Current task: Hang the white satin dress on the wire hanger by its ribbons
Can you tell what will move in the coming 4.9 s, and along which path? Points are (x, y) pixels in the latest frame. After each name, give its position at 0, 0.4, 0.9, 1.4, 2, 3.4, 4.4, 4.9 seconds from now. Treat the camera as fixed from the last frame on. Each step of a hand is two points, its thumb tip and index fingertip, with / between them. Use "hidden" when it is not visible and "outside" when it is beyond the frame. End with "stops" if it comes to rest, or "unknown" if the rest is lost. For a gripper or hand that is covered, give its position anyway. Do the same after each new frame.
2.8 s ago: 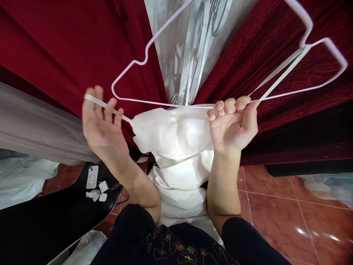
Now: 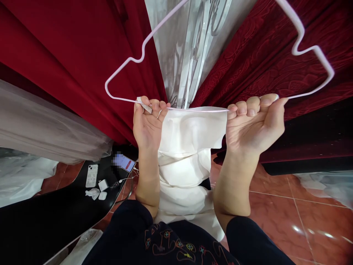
pink wire hanger: (196, 110) (185, 111) (193, 111) (191, 110) (190, 107) (193, 107) (192, 109) (196, 112)
white satin dress: (186, 163) (179, 160) (178, 160) (180, 161) (180, 161) (180, 162) (180, 161) (181, 159)
left hand: (139, 102)/(148, 107) (99, 106)/(98, 97) (153, 87)/(146, 64) (106, 80)/(114, 77) (122, 97)/(133, 107) (127, 97)/(136, 107) (147, 114)/(150, 106) (70, 84)/(95, 68)
right hand: (292, 94)/(266, 108) (267, 95)/(247, 108) (281, 94)/(257, 107) (281, 95)/(256, 107) (275, 96)/(256, 95) (276, 107)/(245, 119) (267, 100)/(246, 112) (275, 100)/(254, 112)

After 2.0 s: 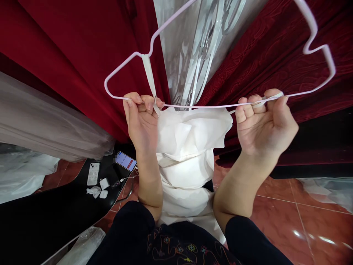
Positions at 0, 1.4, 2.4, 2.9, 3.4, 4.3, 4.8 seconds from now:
pink wire hanger: (199, 107) (202, 107) (199, 110) (202, 112) (195, 111) (200, 110) (205, 110)
left hand: (130, 94)/(140, 105) (135, 95)/(143, 105) (155, 112)/(157, 105) (79, 79)/(105, 63) (118, 97)/(135, 102) (123, 99)/(139, 115) (125, 99)/(140, 115)
right hand: (288, 98)/(268, 96) (289, 109)/(255, 121) (280, 102)/(256, 114) (289, 102)/(265, 114) (277, 100)/(262, 111) (272, 101)/(270, 107) (300, 108)/(291, 115)

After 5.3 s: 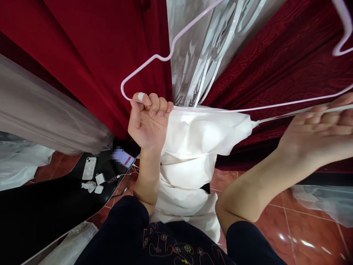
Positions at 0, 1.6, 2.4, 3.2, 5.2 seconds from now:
pink wire hanger: (215, 111) (209, 113) (210, 111) (204, 110) (208, 109)
left hand: (131, 94)/(151, 110) (142, 104)/(121, 74) unknown

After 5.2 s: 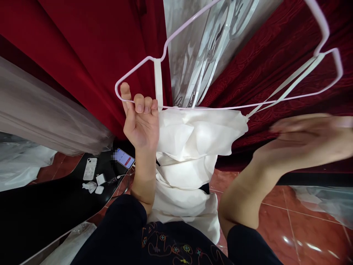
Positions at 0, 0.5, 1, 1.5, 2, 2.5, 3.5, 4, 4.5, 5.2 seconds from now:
pink wire hanger: (204, 109) (211, 109) (201, 111) (202, 113) (199, 110) (199, 109) (203, 107) (212, 108) (206, 107) (203, 110)
left hand: (129, 99)/(124, 88) (134, 99)/(135, 97) (150, 108)/(159, 99) (115, 66)/(140, 67) (127, 95)/(141, 89) (126, 94)/(139, 104) (135, 99)/(146, 106) (135, 96)/(145, 97) (131, 95)/(141, 100) (129, 92)/(138, 91)
right hand: outside/(294, 136) (309, 102)/(301, 102) (281, 107)/(269, 116) (282, 105)/(264, 117) (283, 104)/(262, 116) (290, 106)/(270, 102) (261, 108)/(267, 103) (304, 95)/(328, 57) unknown

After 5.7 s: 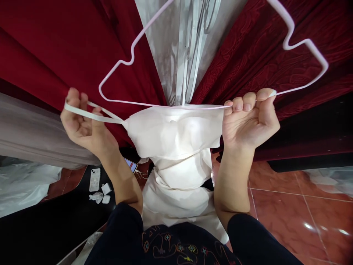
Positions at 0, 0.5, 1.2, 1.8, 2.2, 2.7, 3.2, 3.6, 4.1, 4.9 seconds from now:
pink wire hanger: (190, 108) (196, 111) (197, 109) (185, 110) (193, 108) (200, 110) (197, 107) (201, 114) (193, 108) (190, 111)
left hand: (99, 109)/(82, 98) (142, 94)/(132, 75) (139, 77)/(139, 66) (109, 108)/(110, 111) (113, 106)/(114, 111) (112, 106)/(114, 110) (118, 108)/(118, 111) (122, 108)/(124, 109) (119, 111)/(127, 102) (81, 101)/(103, 92)
right hand: (277, 93)/(259, 102) (283, 91)/(269, 99) (285, 90)/(270, 99) (275, 92)/(264, 94) (294, 105)/(307, 82) unknown

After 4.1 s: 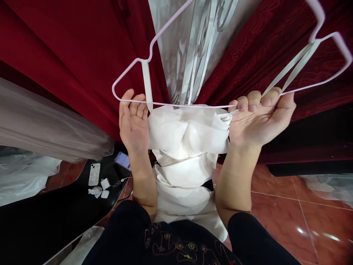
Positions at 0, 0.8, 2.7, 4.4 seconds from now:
left hand: (126, 105)/(135, 96) (90, 92)/(112, 85) (126, 105)/(138, 113) (72, 72)/(84, 60)
right hand: (310, 91)/(261, 109) (298, 89)/(258, 109) (319, 100)/(328, 91) (284, 95)/(287, 97)

